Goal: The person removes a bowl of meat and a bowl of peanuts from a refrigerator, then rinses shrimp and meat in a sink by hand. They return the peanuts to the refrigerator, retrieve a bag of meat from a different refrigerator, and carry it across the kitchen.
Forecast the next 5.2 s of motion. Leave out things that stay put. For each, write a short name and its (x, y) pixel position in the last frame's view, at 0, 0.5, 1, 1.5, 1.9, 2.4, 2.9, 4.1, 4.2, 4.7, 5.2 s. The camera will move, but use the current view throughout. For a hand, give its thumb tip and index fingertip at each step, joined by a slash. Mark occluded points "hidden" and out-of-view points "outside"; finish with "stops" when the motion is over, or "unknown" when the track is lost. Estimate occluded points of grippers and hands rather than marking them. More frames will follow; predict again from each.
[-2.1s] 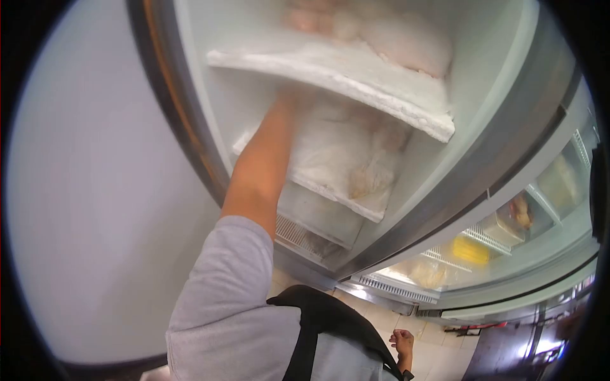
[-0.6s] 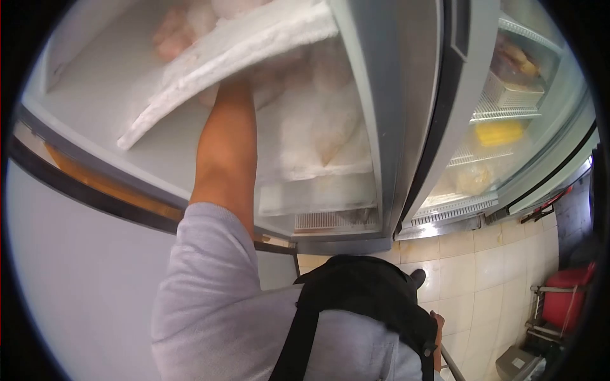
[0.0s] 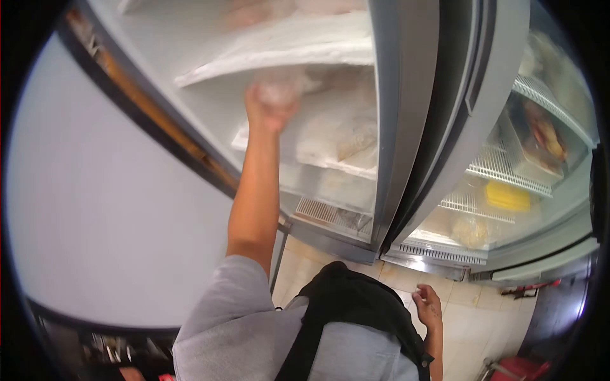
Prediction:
plastic bag of frozen meat: (279, 90) (266, 254) (246, 270) (337, 282) (417, 297) (468, 298) (477, 295) outside outside hidden hidden
gray freezer door with white lining: (114, 210) (114, 210) (114, 210) (86, 256) outside (321, 360) (491, 268) outside outside outside hidden
left hand: (258, 77)/(273, 69) (253, 282)/(235, 249) (122, 344)/(120, 337) (121, 340)/(125, 334) outside/(115, 376) (286, 358)/(278, 340) (417, 229)/(353, 196) outside outside unknown
right hand: (414, 295)/(419, 287) (289, 281)/(281, 235) (263, 262)/(245, 244) (359, 270)/(331, 267) (438, 280)/(407, 281) (479, 283)/(463, 292) (484, 284)/(477, 294) outside outside unknown

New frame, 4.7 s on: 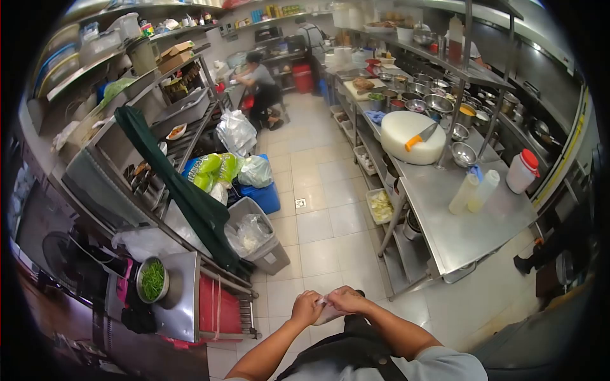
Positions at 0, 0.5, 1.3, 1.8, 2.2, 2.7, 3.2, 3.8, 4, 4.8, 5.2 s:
plastic bag of frozen meat: (329, 311) (336, 209) (303, 117) (306, 90) (294, 83) (293, 78) (291, 68) (296, 57) (300, 57) (309, 42) (318, 39)
left hand: (323, 300)/(322, 297) (324, 199)/(324, 199) (298, 115)/(303, 121) (295, 88)/(299, 92) (285, 81)/(287, 83) (292, 76)/(291, 76) (290, 67)/(289, 67) (296, 56)/(296, 56) (298, 56)/(298, 56) (309, 42)/(309, 42) (319, 38)/(320, 38)
right hand: (330, 295)/(332, 303) (349, 213)/(343, 205) (308, 111)/(309, 117) (311, 85)/(308, 89) (297, 80)/(296, 84) (313, 80)/(314, 82) (307, 66)/(308, 66) (303, 60)/(306, 61) (306, 56)/(309, 57) (322, 51)/(323, 51) (321, 53)/(324, 52)

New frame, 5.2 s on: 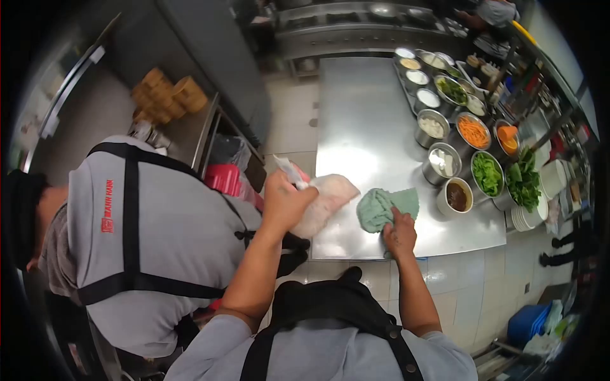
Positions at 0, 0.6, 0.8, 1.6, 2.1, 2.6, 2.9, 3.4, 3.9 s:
plastic bag of frozen meat: (324, 202) (346, 152) (346, 150) (267, 119) (258, 104) (277, 37) (285, 20) (293, 5) outside
green cleaning cloth: (386, 209) (393, 207) (394, 206) (380, 193) (372, 151) hidden hidden hidden hidden
left hand: (314, 189)/(307, 180) (345, 133)/(339, 127) (342, 129)/(338, 122) (265, 114)/(263, 112) (259, 96)/(258, 95) (274, 33)/(273, 32) (288, 14)/(289, 15) (288, 1)/(294, 5) outside
right hand: (391, 225)/(397, 207) (385, 247)/(400, 228) (384, 239)/(401, 222) (389, 220)/(398, 209) (359, 128)/(367, 119) (268, 45)/(289, 42) (286, 27)/(294, 28) (293, 5)/(297, 6) outside

